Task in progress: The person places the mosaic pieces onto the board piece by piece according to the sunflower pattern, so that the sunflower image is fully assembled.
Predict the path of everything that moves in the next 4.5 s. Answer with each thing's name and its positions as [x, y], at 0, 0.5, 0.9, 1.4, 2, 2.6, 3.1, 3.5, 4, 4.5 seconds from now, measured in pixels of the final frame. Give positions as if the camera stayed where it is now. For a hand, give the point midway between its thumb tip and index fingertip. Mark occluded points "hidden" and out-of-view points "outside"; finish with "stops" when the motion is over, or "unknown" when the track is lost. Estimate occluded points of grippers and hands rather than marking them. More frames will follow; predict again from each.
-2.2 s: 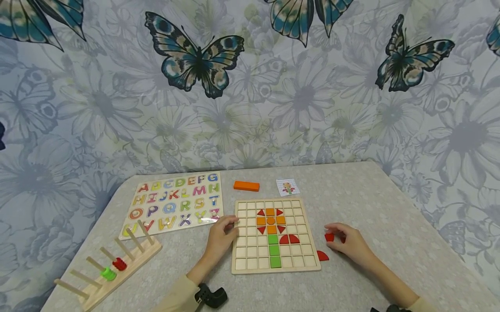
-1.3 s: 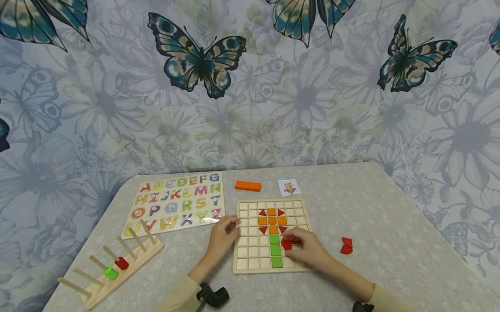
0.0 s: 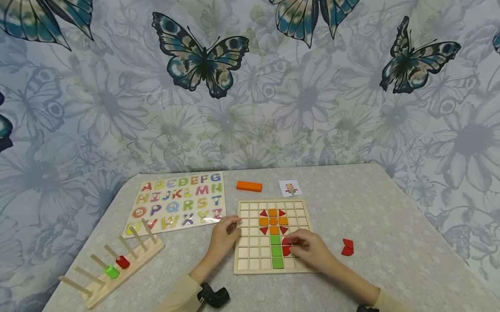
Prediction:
red quarter-circle mosaic piece: [326, 257] [326, 257] [324, 255] [326, 250] [326, 248] [323, 250] [323, 247] [312, 239] [278, 235] [266, 240]
right hand: [281, 244] [307, 242] [314, 250] [315, 246] [318, 245] [314, 248] [314, 244] [303, 237] [268, 234] [255, 237]

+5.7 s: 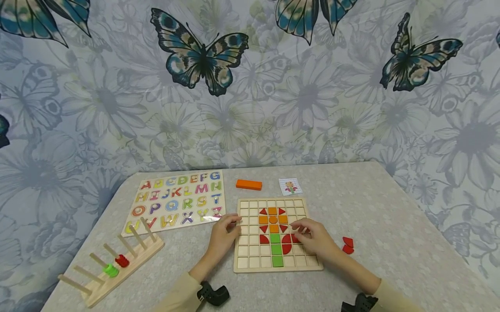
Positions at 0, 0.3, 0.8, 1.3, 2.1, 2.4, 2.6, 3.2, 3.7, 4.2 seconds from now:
red quarter-circle mosaic piece: [348, 241] [348, 240] [348, 240] [335, 236] [331, 241] [330, 240] [329, 238] [294, 230] [260, 234] [254, 239]
right hand: [286, 231] [312, 231] [337, 234] [329, 235] [323, 237] [323, 238] [321, 236] [286, 227] [252, 233] [245, 237]

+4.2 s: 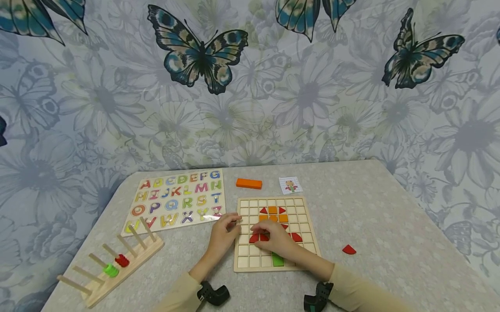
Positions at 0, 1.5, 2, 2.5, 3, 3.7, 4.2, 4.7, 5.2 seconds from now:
red quarter-circle mosaic piece: [349, 250] [349, 250] [349, 249] [342, 241] [340, 243] [332, 242] [300, 236] [267, 246] [266, 248]
right hand: [246, 237] [298, 230] [327, 242] [330, 237] [330, 237] [324, 239] [292, 235] [258, 243] [258, 246]

